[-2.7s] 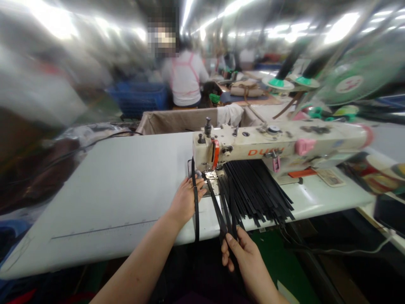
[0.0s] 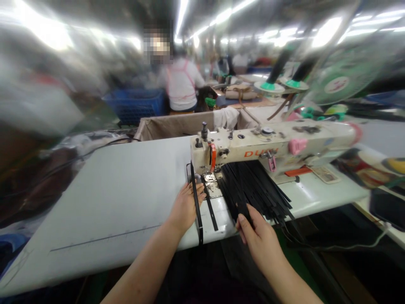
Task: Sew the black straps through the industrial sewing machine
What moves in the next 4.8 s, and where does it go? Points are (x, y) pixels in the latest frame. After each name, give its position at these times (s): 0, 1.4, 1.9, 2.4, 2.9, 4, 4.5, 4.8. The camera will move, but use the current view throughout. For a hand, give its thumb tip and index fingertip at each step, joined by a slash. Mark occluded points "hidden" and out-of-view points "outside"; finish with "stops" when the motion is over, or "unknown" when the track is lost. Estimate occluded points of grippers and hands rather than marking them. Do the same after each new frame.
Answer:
bunch of black straps: (239, 203) (229, 187) (229, 185) (242, 203) (245, 228) (243, 227) (241, 229) (238, 228)
black strap: (210, 207) (204, 183) hidden hidden hidden hidden hidden hidden
black strap: hidden hidden hidden hidden hidden (226, 208) (215, 207) (212, 205)
left hand: (203, 193)/(207, 186) (204, 193)/(207, 186) (203, 192)/(207, 186) (203, 192)/(207, 187) (203, 192)/(207, 187) (205, 193)/(207, 183) (194, 182)/(200, 177) unknown
right hand: (238, 212)/(235, 212) (233, 189)/(234, 187) (233, 187)/(231, 186) (234, 193)/(232, 194) (239, 229)/(234, 230) (232, 233)/(230, 235) (228, 236)/(229, 232) (223, 232)/(225, 228)

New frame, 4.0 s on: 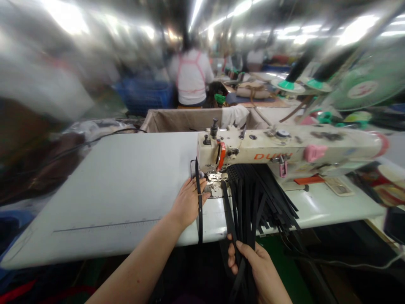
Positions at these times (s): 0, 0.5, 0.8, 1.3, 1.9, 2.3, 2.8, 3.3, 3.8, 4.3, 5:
bunch of black straps: (245, 232) (242, 233) (239, 232) (235, 228) (235, 226) (235, 227) (237, 230) (242, 234) (242, 232) (235, 230) (231, 224)
black strap: (228, 209) (217, 208) (214, 205) (213, 204) (212, 203) (212, 205) (210, 202) (208, 189) hidden hidden hidden
black strap: hidden hidden hidden hidden hidden hidden hidden (225, 211) (219, 211) (215, 207) (212, 204)
left hand: (207, 192)/(210, 182) (197, 180)/(204, 175) unknown
right hand: (233, 237)/(230, 237) (228, 239)/(229, 234) (223, 234)/(225, 230) (219, 227)/(221, 230) (219, 225)/(222, 227) (221, 226)/(222, 230) (226, 233)/(223, 233) (231, 234)/(228, 236) (228, 236)/(229, 236) (221, 234)/(223, 232) (216, 222)/(221, 223)

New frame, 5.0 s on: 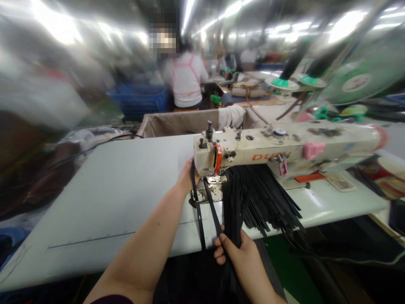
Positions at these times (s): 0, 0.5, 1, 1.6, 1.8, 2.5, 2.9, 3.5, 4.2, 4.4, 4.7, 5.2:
bunch of black straps: (233, 228) (233, 228) (234, 226) (238, 232) (245, 233) (243, 233) (241, 233) (233, 231) (230, 227) (230, 227) (232, 228) (239, 227)
black strap: (213, 209) (213, 207) (213, 210) (210, 203) (209, 196) hidden hidden hidden hidden hidden hidden hidden
black strap: hidden hidden hidden hidden hidden (222, 214) (222, 214) (213, 209) (213, 208) (212, 207) (212, 208) (212, 211)
left hand: (207, 167)/(206, 159) (201, 169)/(203, 166) (204, 185)/(208, 186) (205, 193)/(209, 187) (205, 193)/(209, 187) (207, 194)/(210, 189) (206, 193)/(209, 185) (202, 171)/(205, 165) (203, 170)/(205, 167) (203, 168)/(204, 166) (200, 175)/(204, 176) (205, 195)/(209, 188)
right hand: (217, 228)/(223, 228) (217, 226)/(222, 226) (221, 229)/(223, 230) (231, 237)/(231, 239) (235, 233)/(238, 237) (231, 237)/(234, 242) (229, 238)/(231, 245) (220, 234)/(223, 230) (217, 226)/(222, 227) (217, 226)/(222, 227) (218, 228)/(221, 226) (231, 230)/(226, 234)

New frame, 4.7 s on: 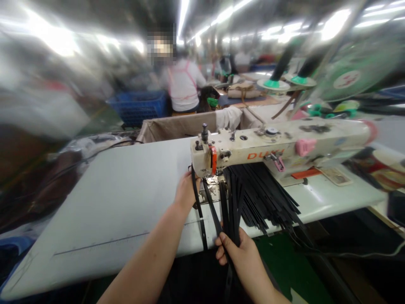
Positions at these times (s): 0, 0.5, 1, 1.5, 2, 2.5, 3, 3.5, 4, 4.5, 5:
bunch of black straps: (232, 226) (238, 224) (240, 230) (240, 231) (239, 230) (235, 229) (231, 225) (231, 223) (232, 224) (238, 228) (242, 227)
black strap: (212, 208) (212, 211) (209, 196) hidden hidden hidden hidden hidden hidden hidden hidden
black strap: hidden hidden (221, 212) (221, 213) (220, 213) (214, 212) (213, 208) (212, 207) (214, 212) (211, 204) (208, 191)
left hand: (199, 177)/(203, 177) (205, 196)/(208, 189) (205, 195)/(209, 189) (206, 196)/(209, 189) (206, 195)/(208, 185) (199, 176)/(204, 170) (203, 171)/(204, 166) (203, 169)/(202, 167) (205, 194)/(209, 190) stops
right hand: (218, 227)/(222, 225) (230, 227)/(226, 232) (230, 234)/(232, 239) (229, 236)/(231, 241) (228, 235)/(231, 241) (222, 233)/(225, 231) (219, 226)/(223, 228) (219, 224)/(223, 226) (222, 226)/(223, 229) (229, 233)/(227, 230) (232, 227)/(233, 231)

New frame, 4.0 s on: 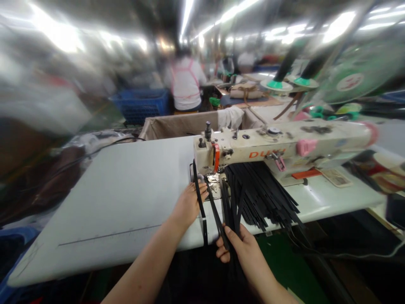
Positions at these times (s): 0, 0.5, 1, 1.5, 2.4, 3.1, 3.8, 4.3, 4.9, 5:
bunch of black straps: (232, 221) (238, 224) (242, 224) (239, 228) (234, 229) (230, 225) (231, 224) (235, 227) (237, 230) (237, 229)
black strap: (215, 209) (211, 201) (209, 188) hidden hidden hidden hidden hidden hidden hidden
black strap: hidden hidden hidden (226, 209) (215, 209) (213, 206) (213, 207) (212, 205) (209, 190) (209, 188)
left hand: (206, 191)/(209, 188) (206, 192)/(211, 186) (207, 193)/(209, 186) (207, 193)/(211, 186) (200, 173)/(205, 168) (203, 168)/(205, 167) (201, 179)/(204, 181) (204, 192)/(209, 185) stops
right hand: (223, 222)/(223, 226) (229, 229)/(227, 226) (233, 223)/(233, 228) (228, 229)/(232, 235) (222, 234)/(223, 228) (218, 224)/(221, 222) (221, 227)/(223, 224) (229, 228)/(225, 230) (228, 234)/(230, 235) (228, 232)/(229, 235)

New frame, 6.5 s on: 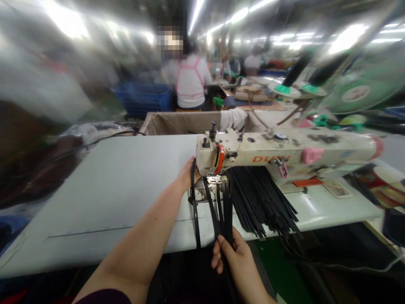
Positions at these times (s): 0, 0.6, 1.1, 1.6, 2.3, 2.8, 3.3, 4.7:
bunch of black straps: (226, 228) (225, 227) (227, 229) (230, 234) (234, 234) (235, 235) (234, 235) (225, 227)
black strap: (211, 207) (211, 206) (211, 207) (210, 209) (208, 191) hidden hidden hidden
black strap: hidden hidden hidden hidden (224, 212) (224, 213) (217, 213) (211, 207)
left hand: (207, 170)/(207, 164) (207, 168)/(206, 163) (200, 178)/(203, 180) (205, 191)/(208, 186) (205, 192)/(209, 186) (206, 192)/(209, 186) (201, 187)/(207, 185) (201, 168)/(203, 168)
right hand: (216, 231)/(219, 234) (216, 230)/(218, 234) (218, 231)/(218, 231) (229, 238)/(222, 238) (228, 238)/(226, 240) (227, 239)/(225, 242) (225, 242)/(222, 233) (217, 230)/(217, 233)

